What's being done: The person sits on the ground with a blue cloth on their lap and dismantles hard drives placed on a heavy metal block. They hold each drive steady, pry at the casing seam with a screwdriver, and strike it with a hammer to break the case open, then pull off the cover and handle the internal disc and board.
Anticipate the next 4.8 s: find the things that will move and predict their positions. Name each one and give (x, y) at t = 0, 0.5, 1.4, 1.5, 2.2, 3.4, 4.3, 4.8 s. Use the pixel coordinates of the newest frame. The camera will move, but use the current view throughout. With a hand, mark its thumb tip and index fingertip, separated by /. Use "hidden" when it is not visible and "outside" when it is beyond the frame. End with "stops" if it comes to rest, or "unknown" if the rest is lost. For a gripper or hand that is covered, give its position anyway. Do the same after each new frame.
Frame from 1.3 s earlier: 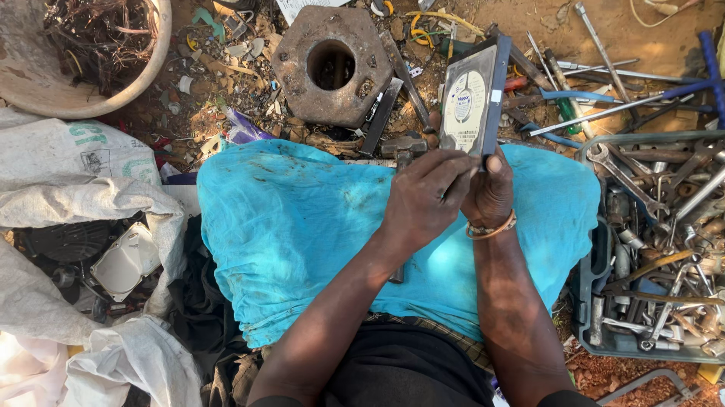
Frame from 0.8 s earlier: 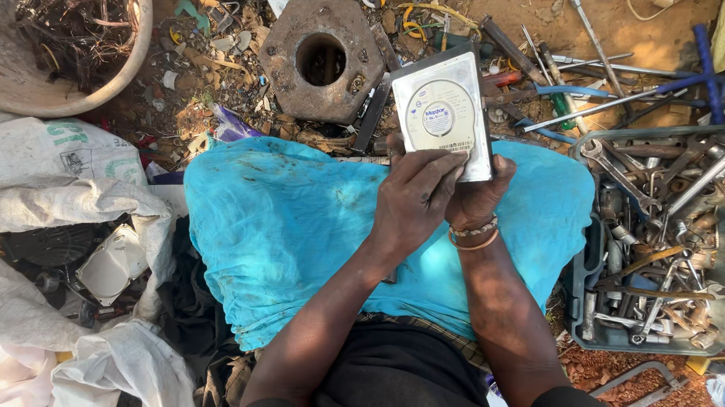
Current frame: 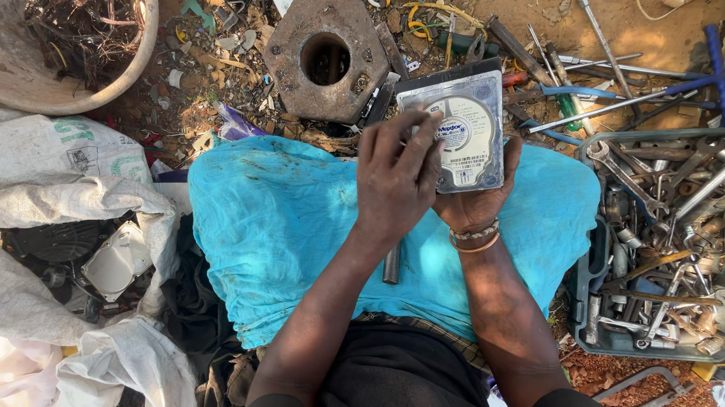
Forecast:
silver and black Maxtor hard drive: (453, 127) (469, 128) (468, 126) (466, 127) (451, 125) (454, 122) (450, 123) (439, 141)
left hand: (439, 148)/(439, 115) (438, 149)/(408, 112) (432, 138)/(410, 113) (436, 141)/(407, 107) (451, 165)/(420, 122) (445, 161)/(443, 149) (451, 154)/(447, 143) (435, 136)/(430, 118)
right hand: (522, 141)/(461, 111) (525, 142)/(467, 107) (521, 140)/(462, 107) (521, 139)/(462, 108) (507, 159)/(451, 118) (472, 187)/(444, 117) (458, 188)/(439, 139) (439, 197)/(435, 137)

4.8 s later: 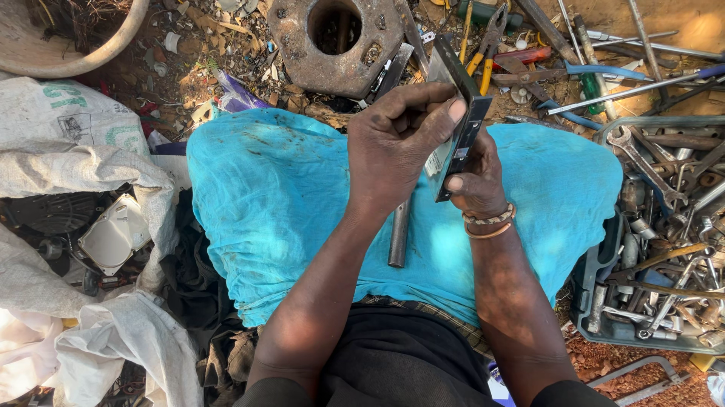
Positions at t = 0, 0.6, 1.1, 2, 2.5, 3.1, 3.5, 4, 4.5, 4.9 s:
silver and black Maxtor hard drive: (457, 119) (457, 128) (461, 135) (453, 139) (454, 141) (450, 144) (451, 144) (447, 146) (449, 131) (446, 126)
left hand: (455, 113)/(450, 93) (472, 130)/(449, 85) (478, 129)/(486, 100) (474, 142)/(484, 117) (474, 143)/(487, 116) (457, 144)/(482, 115) (470, 138)/(482, 117) (467, 142)/(475, 123) (452, 155)/(422, 93) (438, 155)/(411, 94)
right hand: (452, 180)/(450, 115) (474, 162)/(461, 104) (475, 160)/(454, 151) (478, 166)/(455, 155) (477, 164)/(456, 159) (476, 165)/(450, 162) (475, 165)/(454, 165) (467, 170)/(448, 158) (459, 170)/(445, 109) (439, 173)/(449, 106)

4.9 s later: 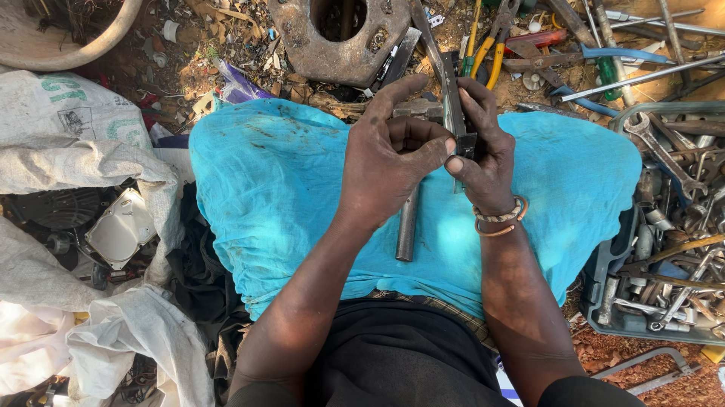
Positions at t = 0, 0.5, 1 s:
left hand: (448, 146)/(420, 81) (437, 142)/(420, 91) (446, 145)/(444, 131)
right hand: (449, 165)/(460, 94) (430, 171)/(449, 101) (453, 161)/(452, 94)

